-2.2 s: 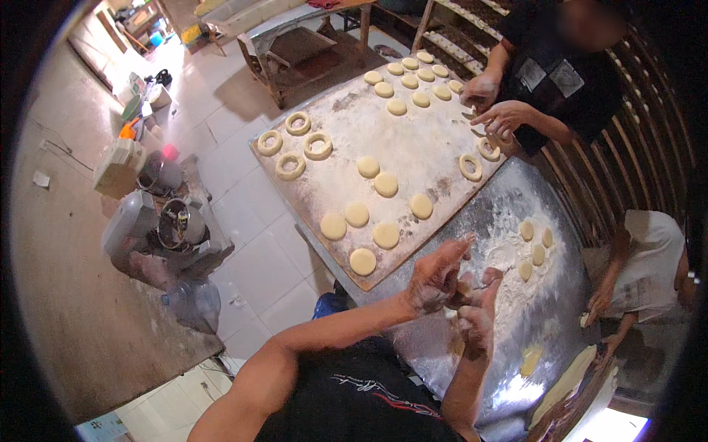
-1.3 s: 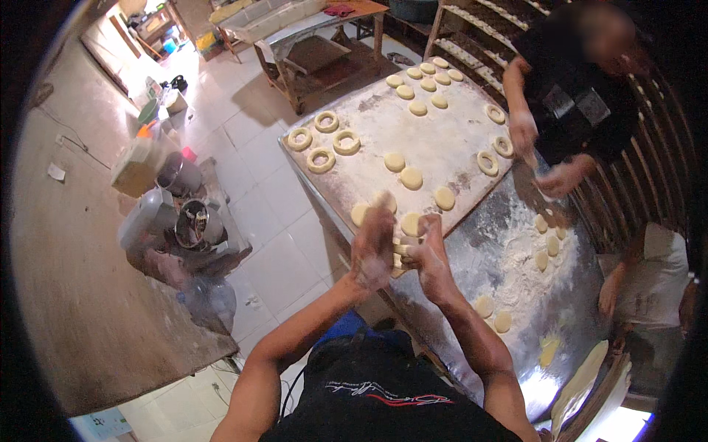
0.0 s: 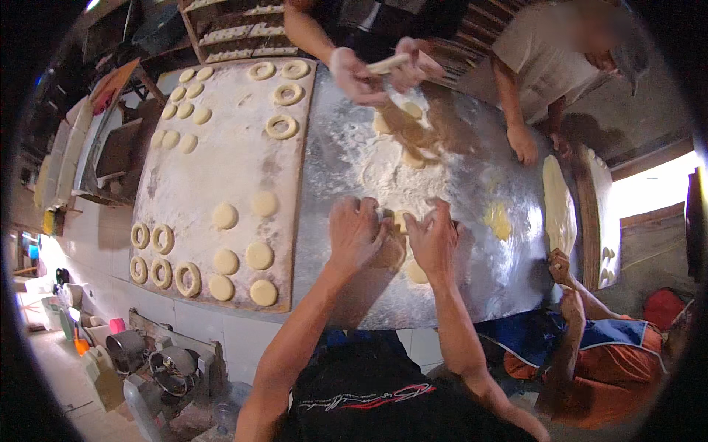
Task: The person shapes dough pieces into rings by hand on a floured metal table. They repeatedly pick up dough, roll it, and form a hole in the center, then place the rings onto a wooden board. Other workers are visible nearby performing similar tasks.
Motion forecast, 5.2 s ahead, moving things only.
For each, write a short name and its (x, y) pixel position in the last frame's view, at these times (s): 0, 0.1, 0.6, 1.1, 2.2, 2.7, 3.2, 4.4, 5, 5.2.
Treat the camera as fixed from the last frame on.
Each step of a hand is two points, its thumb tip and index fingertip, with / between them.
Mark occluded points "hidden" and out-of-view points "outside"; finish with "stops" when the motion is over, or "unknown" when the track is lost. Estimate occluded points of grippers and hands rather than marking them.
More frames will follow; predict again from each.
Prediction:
dough piece shaped into a ring: (398, 220) (397, 221) (391, 236) (407, 217) (364, 259) (294, 262) (223, 257) (191, 239) stops
dough piece shaped into a ring: (202, 219) (202, 219) (202, 219) (202, 219) (202, 219) (202, 219) (202, 219) (386, 213) (398, 229) (395, 236)
dough piece shaped into a ring: (226, 262) (226, 262) (226, 262) (226, 262) (226, 262) (226, 262) hidden (421, 248) hidden hidden
left hand: (382, 219)/(369, 208) (397, 218)/(384, 208) (411, 239)/(400, 226) (373, 212)/(348, 163) (314, 269)/(267, 237) (234, 253)/(206, 235) (184, 265)/(167, 241) (383, 222)/(377, 204) (408, 241)/(388, 190) (381, 232)/(348, 167)
right hand: (417, 218)/(432, 204) (429, 232)/(444, 222) (420, 238)/(421, 222) (394, 228)/(402, 208) (408, 245)/(350, 257) (291, 245)/(277, 249) (197, 261)/(202, 255) (427, 242)/(438, 225) (403, 238)/(405, 224) (386, 244)/(398, 225)

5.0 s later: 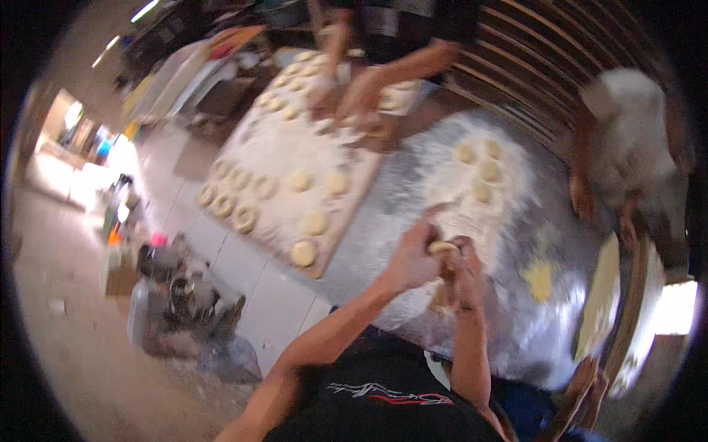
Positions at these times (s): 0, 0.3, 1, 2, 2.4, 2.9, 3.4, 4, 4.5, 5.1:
dough piece shaped into a ring: (442, 248) (430, 247) (402, 252) (291, 255) (269, 235) stops
dough piece shaped into a ring: hidden hidden hidden (426, 268) (426, 268) (436, 253) (446, 238) (437, 265) (381, 244) (376, 262)
dough piece shaped into a ring: (300, 180) (300, 180) (300, 180) (300, 180) (300, 180) (363, 212) (453, 273) stops
left hand: (446, 257)/(444, 205) (423, 236)/(411, 167) (384, 228)/(360, 196) (265, 239)/(249, 219) (250, 214)/(238, 197) (302, 225)/(292, 206) (449, 242)/(439, 233) (428, 249)/(437, 192) (372, 219)/(374, 183) (349, 227)/(333, 197)
right hand: (443, 254)/(450, 243) (424, 250)/(440, 237) (415, 250)/(420, 231) (292, 248)/(294, 240) (293, 183)/(301, 170) (358, 206)/(372, 186) (480, 261)/(491, 256) (437, 260)/(451, 249) (394, 249)/(422, 227) (394, 234)/(388, 237)

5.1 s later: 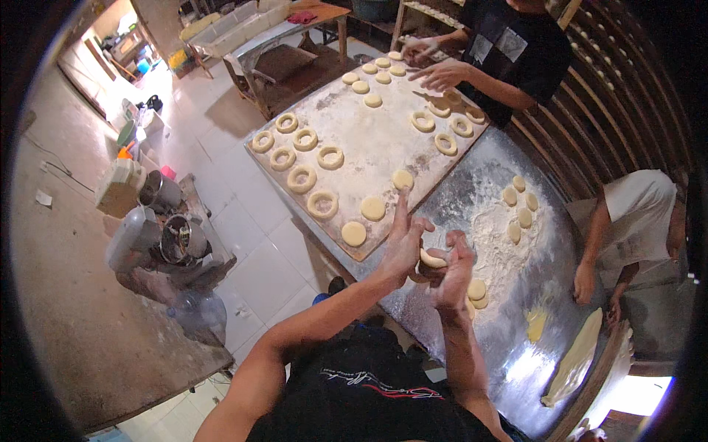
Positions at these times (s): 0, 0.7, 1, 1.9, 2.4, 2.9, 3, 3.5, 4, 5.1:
dough piece shaped into a ring: (433, 261) (360, 202) (351, 178) stops
dough piece shaped into a ring: (465, 296) (465, 296) (465, 296) (469, 270) (461, 278) (472, 272) (461, 275) (459, 283) (432, 298) (359, 234)
round dough disc: (373, 208) hidden hidden (481, 314) hidden hidden hidden hidden (487, 313) (487, 313)
left hand: (416, 222)/(409, 191) (351, 187)/(351, 157) (342, 154)/(345, 128) (472, 269)/(475, 251) (483, 287)/(483, 276) (454, 262)/(480, 221) (455, 267)/(478, 225) (446, 244)/(438, 214) (419, 264)/(426, 238) (354, 229)/(355, 206)
right hand: (455, 242)/(445, 243) (365, 194)/(368, 188) (374, 164)/(389, 156) (482, 317)/(498, 310) (481, 289)/(487, 284) (469, 265)/(486, 254) (460, 267)/(480, 251) (469, 282)/(474, 266) (434, 286)/(441, 276) (439, 290)/(455, 281)

